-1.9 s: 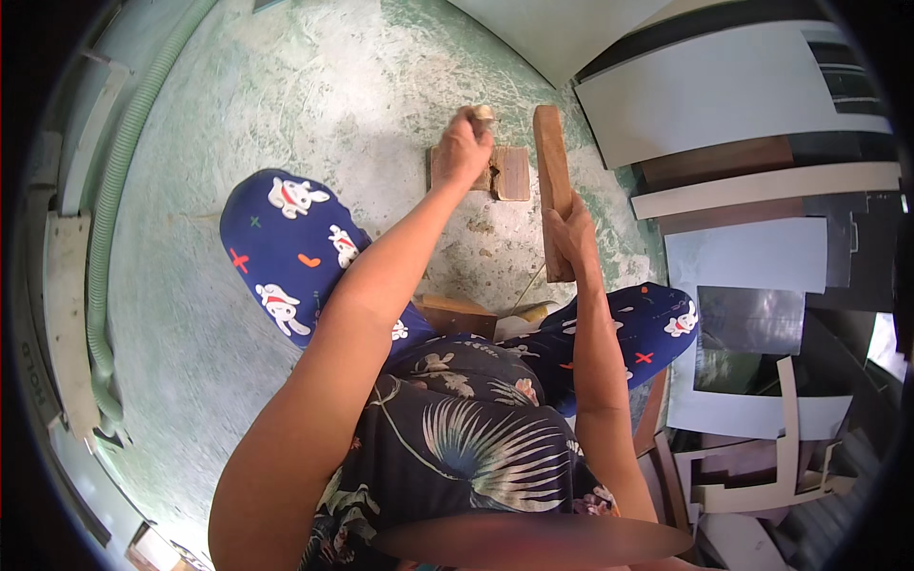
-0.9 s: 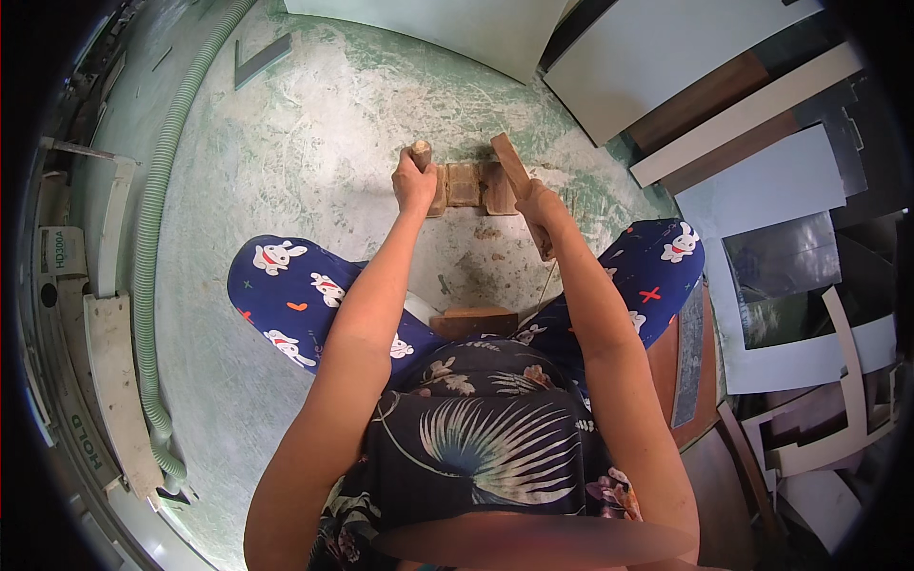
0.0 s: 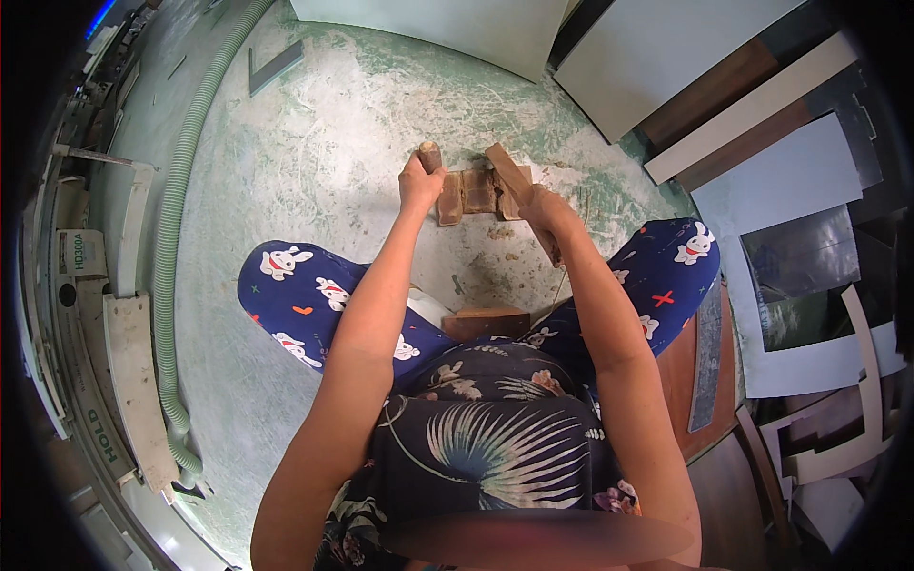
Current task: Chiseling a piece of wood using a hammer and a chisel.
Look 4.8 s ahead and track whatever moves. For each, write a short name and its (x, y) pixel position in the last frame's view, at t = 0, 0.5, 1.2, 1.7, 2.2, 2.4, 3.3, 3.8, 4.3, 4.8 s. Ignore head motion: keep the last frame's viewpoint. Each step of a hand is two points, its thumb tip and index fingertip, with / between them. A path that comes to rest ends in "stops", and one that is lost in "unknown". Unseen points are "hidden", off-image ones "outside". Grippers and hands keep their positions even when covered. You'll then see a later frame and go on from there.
wooden-handled chisel: (430, 163) (429, 154) (441, 157) (444, 156) (443, 156) (442, 155) (470, 157) (488, 166) (503, 175) (504, 170)
long wooden block mallet: (526, 200) (525, 201) (527, 203) (528, 203) (526, 204) (526, 204) (504, 177) (555, 176) (545, 228) (544, 226)
left hand: (445, 170)/(431, 163) (442, 149)/(432, 150) (456, 155)/(444, 150) (457, 155)/(449, 146) (458, 157)/(446, 146) (458, 158)/(445, 147) (476, 162)/(471, 148) (496, 171)/(489, 151) (509, 181)/(507, 163) (519, 179)/(510, 156)
right hand: (521, 213)/(531, 197) (522, 210)/(531, 197) (524, 215)/(535, 197) (530, 225)/(536, 207) (528, 224)/(536, 205) (528, 225)/(535, 207) (513, 220)/(527, 183) (548, 201)/(563, 185) (536, 234)/(559, 223) (535, 235)/(556, 223)

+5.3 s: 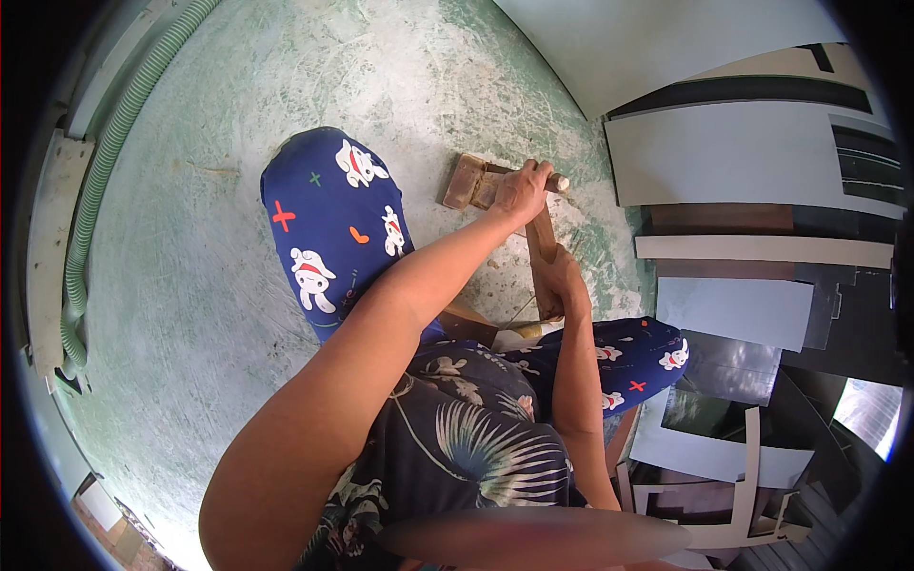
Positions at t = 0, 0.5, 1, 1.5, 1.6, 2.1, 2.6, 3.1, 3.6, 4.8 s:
wooden-handled chisel: (531, 177) (529, 175) (524, 163) (517, 173) (521, 174) (524, 162) (524, 162) (526, 162) (521, 162) (496, 162)
long wooden block mallet: (543, 250) (541, 248) (566, 224) (548, 210) (551, 216) (576, 196) (558, 204) (558, 205) (554, 202) (540, 190)
left hand: (543, 192)/(543, 168) (539, 189)/(538, 167) (532, 171)/(529, 149) (532, 175)/(533, 167) (545, 173)/(542, 168) (534, 171)/(530, 149) (533, 169)/(528, 154) (533, 169)/(530, 153) (533, 170)/(537, 157) (516, 163)/(520, 143)
right hand: (534, 263)/(553, 251) (531, 267)/(551, 251) (549, 257)/(565, 251) (540, 260)/(557, 228) (540, 262)/(557, 231) (558, 235)/(570, 217) (545, 238)/(558, 225) (543, 238)/(557, 226) (540, 237)/(555, 225) (529, 234)/(548, 213)

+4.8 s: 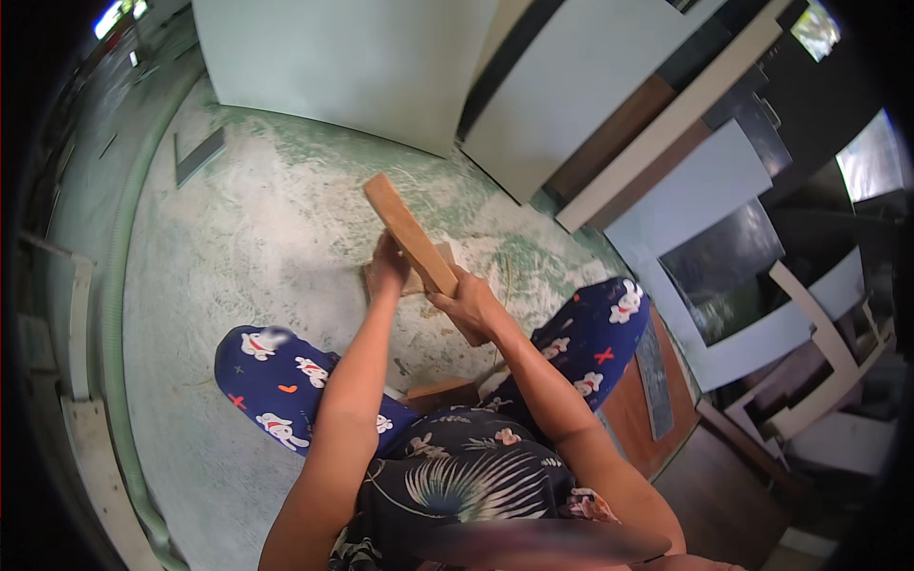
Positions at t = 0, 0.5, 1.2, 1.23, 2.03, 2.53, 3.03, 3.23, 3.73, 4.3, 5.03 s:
wooden-handled chisel: (393, 254) (395, 249) (367, 237) (364, 239) (361, 250) (363, 248) (371, 243) stops
long wooden block mallet: (426, 257) (426, 259) (460, 288) (459, 290) (462, 291) (460, 290) (464, 289) (452, 270) (422, 245) (466, 279) (463, 283)
left hand: (407, 245)/(401, 226) (405, 247)/(398, 231) (377, 234)/(364, 240) (374, 235)/(362, 241) (370, 242)/(364, 247) (377, 240)/(370, 249) (384, 237)/(373, 243) stops
right hand: (437, 296)/(447, 268) (436, 297)/(444, 275) (457, 302)/(470, 291) (457, 303)/(470, 293) (459, 306)/(473, 294) (461, 306)/(474, 295) (464, 305)/(474, 293) (458, 293)/(466, 270) (439, 277)/(436, 241) (467, 293)/(478, 281) (463, 299)/(476, 284)

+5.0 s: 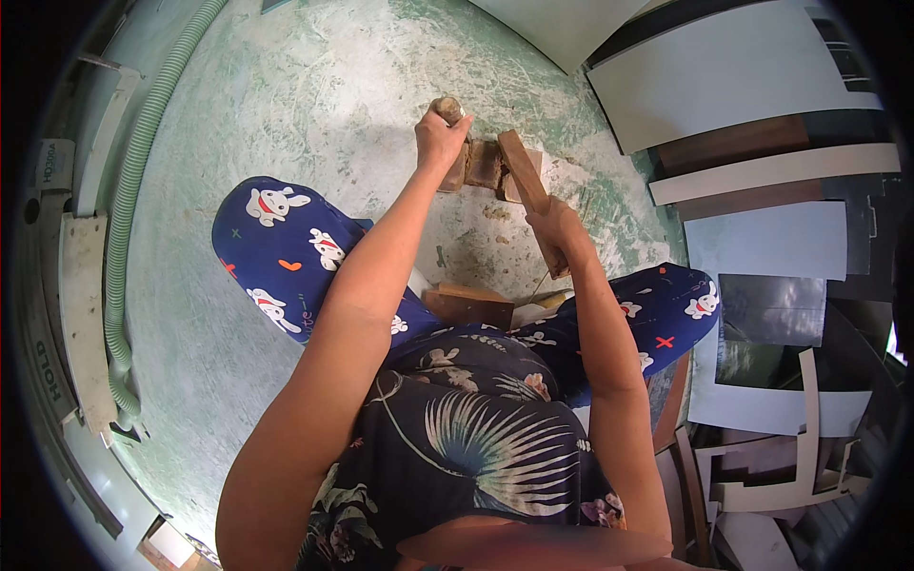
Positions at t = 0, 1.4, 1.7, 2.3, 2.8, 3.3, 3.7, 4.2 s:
wooden-handled chisel: (451, 118) (453, 124) (446, 126) (449, 125) (454, 139) (452, 129) (448, 126) (455, 132)
left hand: (470, 119)/(451, 117) (473, 128)/(455, 124) (464, 131)/(444, 130) (467, 126)/(451, 123) (471, 143)/(454, 133) (469, 131)/(452, 129) (465, 127)/(447, 127) (472, 135)/(454, 132)

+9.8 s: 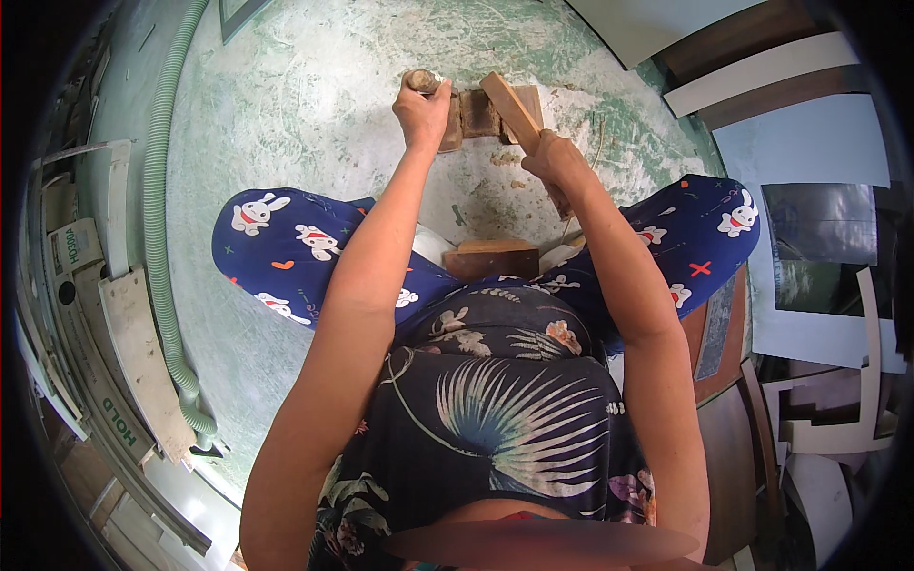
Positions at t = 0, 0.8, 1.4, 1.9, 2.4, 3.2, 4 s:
wooden-handled chisel: (427, 87) (431, 87) (430, 92) (432, 89) (440, 97) (443, 96) (450, 101)
left hand: (447, 83)/(429, 83) (452, 90)/(434, 88) (449, 92)/(433, 89) (452, 85)/(432, 81) (458, 103)/(438, 97) (463, 96)/(442, 89) (468, 104)/(448, 95)

